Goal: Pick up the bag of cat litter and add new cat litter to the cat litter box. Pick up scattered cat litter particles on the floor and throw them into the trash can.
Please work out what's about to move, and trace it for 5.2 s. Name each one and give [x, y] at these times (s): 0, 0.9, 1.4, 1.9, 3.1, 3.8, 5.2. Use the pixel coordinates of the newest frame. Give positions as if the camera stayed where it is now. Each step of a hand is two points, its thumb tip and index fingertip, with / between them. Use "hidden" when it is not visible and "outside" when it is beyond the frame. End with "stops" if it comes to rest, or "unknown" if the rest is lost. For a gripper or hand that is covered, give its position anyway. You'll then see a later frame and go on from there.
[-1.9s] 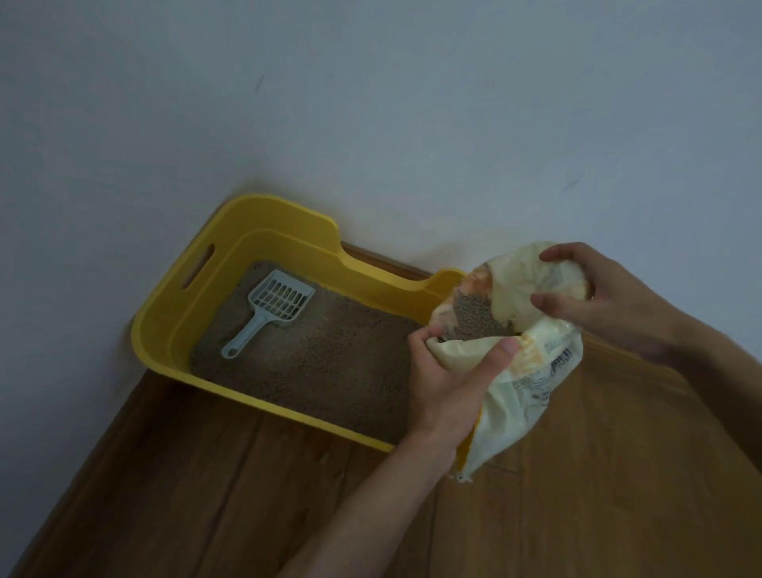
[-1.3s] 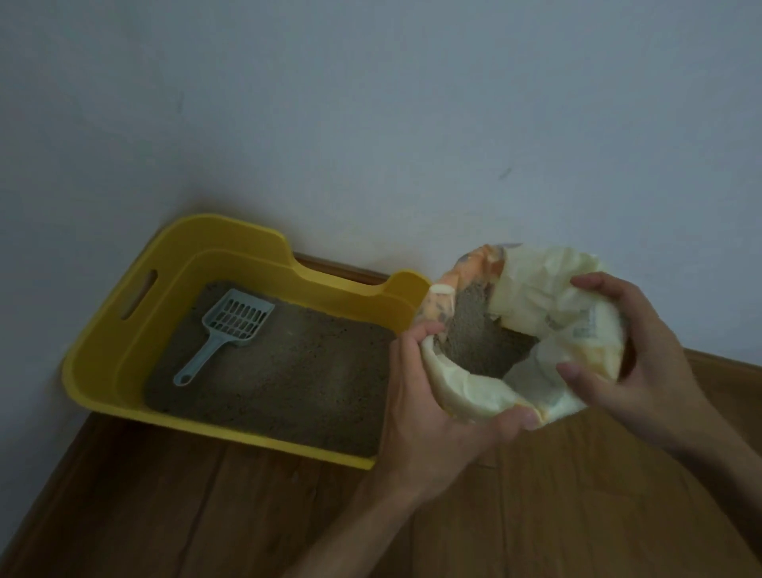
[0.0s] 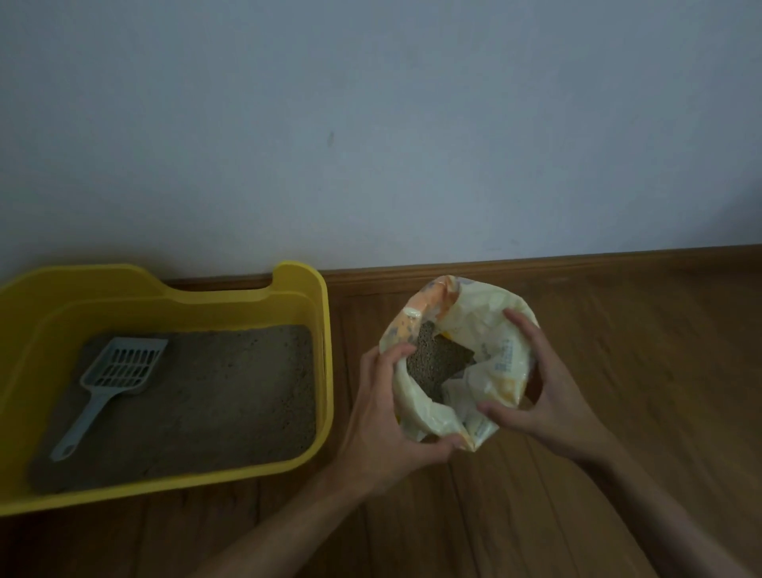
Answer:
cream and orange cat litter bag: [458, 361] [415, 368] [422, 375] stops
left hand: [463, 443]/[420, 346] [426, 428]/[385, 364] [429, 435]/[391, 364] [430, 435]/[390, 365] [414, 420]/[398, 351] outside/[134, 464] unknown
right hand: [480, 408]/[501, 313] [434, 388]/[447, 326] [439, 398]/[456, 337] [439, 401]/[456, 338] [463, 415]/[475, 350] [575, 539]/[563, 370] unknown

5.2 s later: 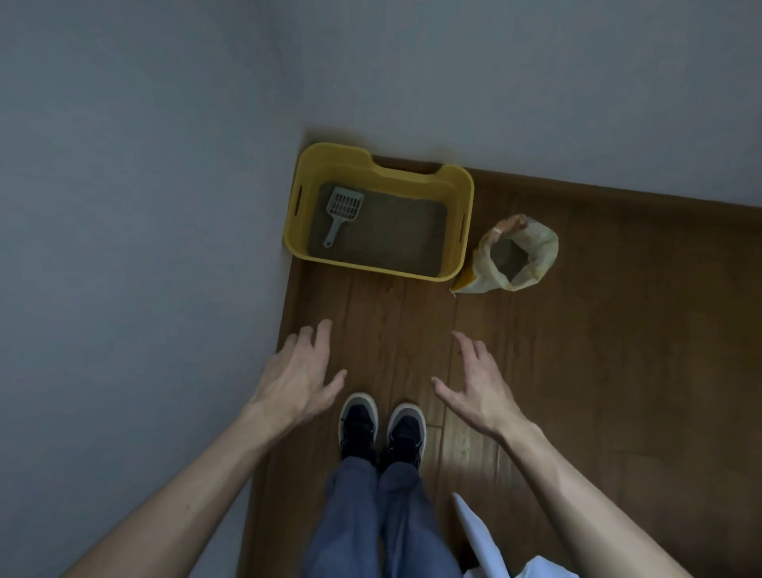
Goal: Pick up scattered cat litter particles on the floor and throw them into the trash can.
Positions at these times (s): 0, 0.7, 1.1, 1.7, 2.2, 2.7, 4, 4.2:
left hand: [347, 363]/[326, 313] [357, 342]/[344, 311] [355, 329]/[343, 303] [363, 303]/[354, 283] [363, 295]/[355, 279] [366, 287]/[361, 279] [376, 277]/[375, 280] [377, 275]/[375, 280]
right hand: [432, 375]/[454, 326] [421, 346]/[442, 311] [407, 333]/[422, 305] [404, 317]/[415, 297] [398, 307]/[407, 297] [403, 302]/[405, 299] stops

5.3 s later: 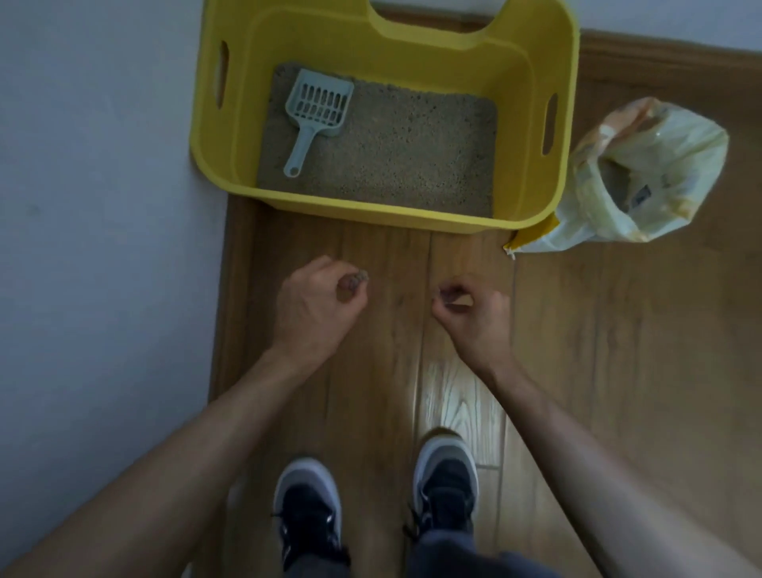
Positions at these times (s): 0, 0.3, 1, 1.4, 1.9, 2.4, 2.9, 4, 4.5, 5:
larger gray litter clump: [358, 278] [401, 318] hidden hidden hidden hidden hidden hidden hidden hidden
small gray litter clump: [437, 293] [513, 336] hidden hidden hidden hidden hidden hidden hidden hidden
left hand: [362, 285]/[359, 275] [409, 330]/[395, 301] unknown
right hand: [439, 300]/[441, 292] [514, 348]/[521, 338] unknown

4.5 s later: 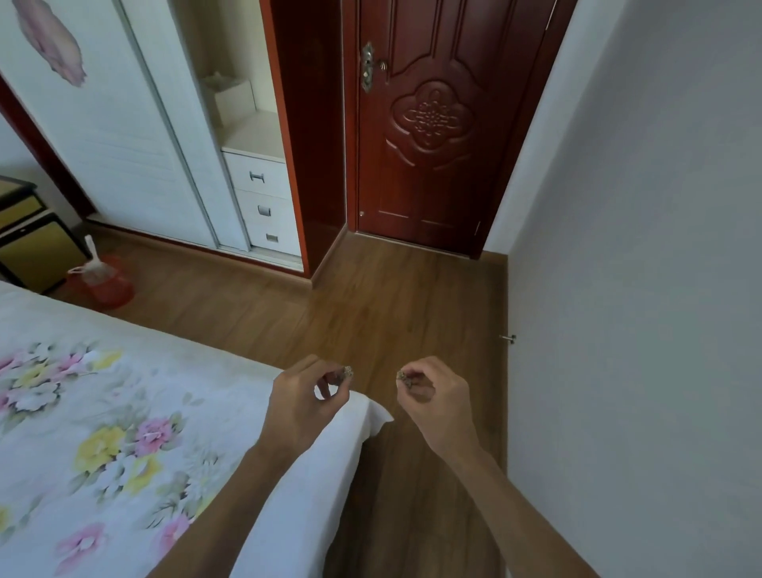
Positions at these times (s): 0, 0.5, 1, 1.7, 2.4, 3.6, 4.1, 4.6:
larger gray litter clump: [346, 372] [394, 296] [406, 235] [386, 181] [302, 175] [151, 146] [109, 140] [55, 143]
small gray litter clump: [401, 375] [432, 302] [438, 230] [411, 176] [327, 169] [167, 130] [128, 131] [75, 134]
left hand: [350, 388]/[347, 378] [397, 306]/[392, 300] [409, 241]/[406, 235] [392, 181]/[385, 184] [307, 177]/[304, 177] [157, 148]/[153, 146] [114, 142]/[110, 142] [61, 145]/[56, 144]
right hand: [398, 385]/[401, 374] [430, 310]/[432, 301] [436, 236]/[437, 228] [411, 182]/[410, 175] [329, 173]/[327, 167] [171, 134]/[167, 128] [131, 135]/[127, 128] [77, 138]/[73, 132]

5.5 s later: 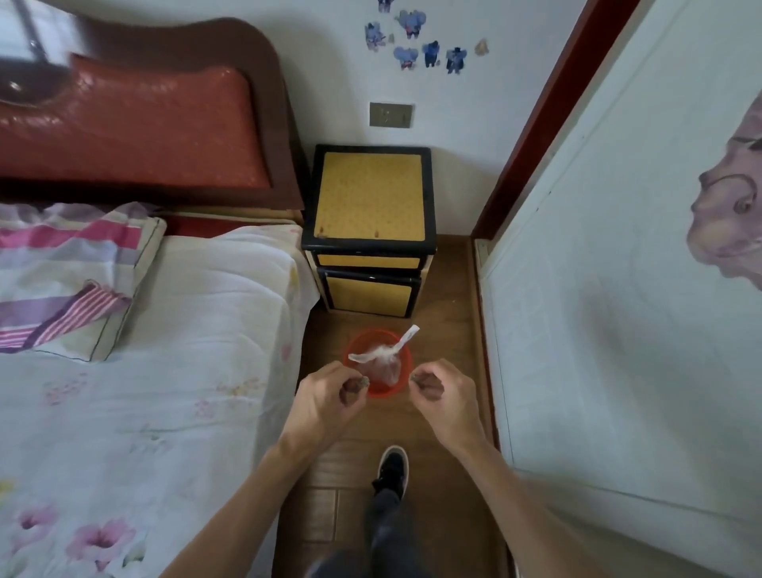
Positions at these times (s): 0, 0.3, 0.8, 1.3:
larger gray litter clump: [363, 381] [364, 354] [366, 353] [370, 355]
small gray litter clump: [414, 378] [404, 359] hidden hidden
left hand: [365, 391]/[363, 387] [364, 362]/[361, 358] [364, 356]/[364, 355] [369, 357]/[370, 354]
right hand: [410, 386]/[413, 377] [404, 364]/[406, 357] [381, 356]/[383, 351] [388, 357]/[391, 353]

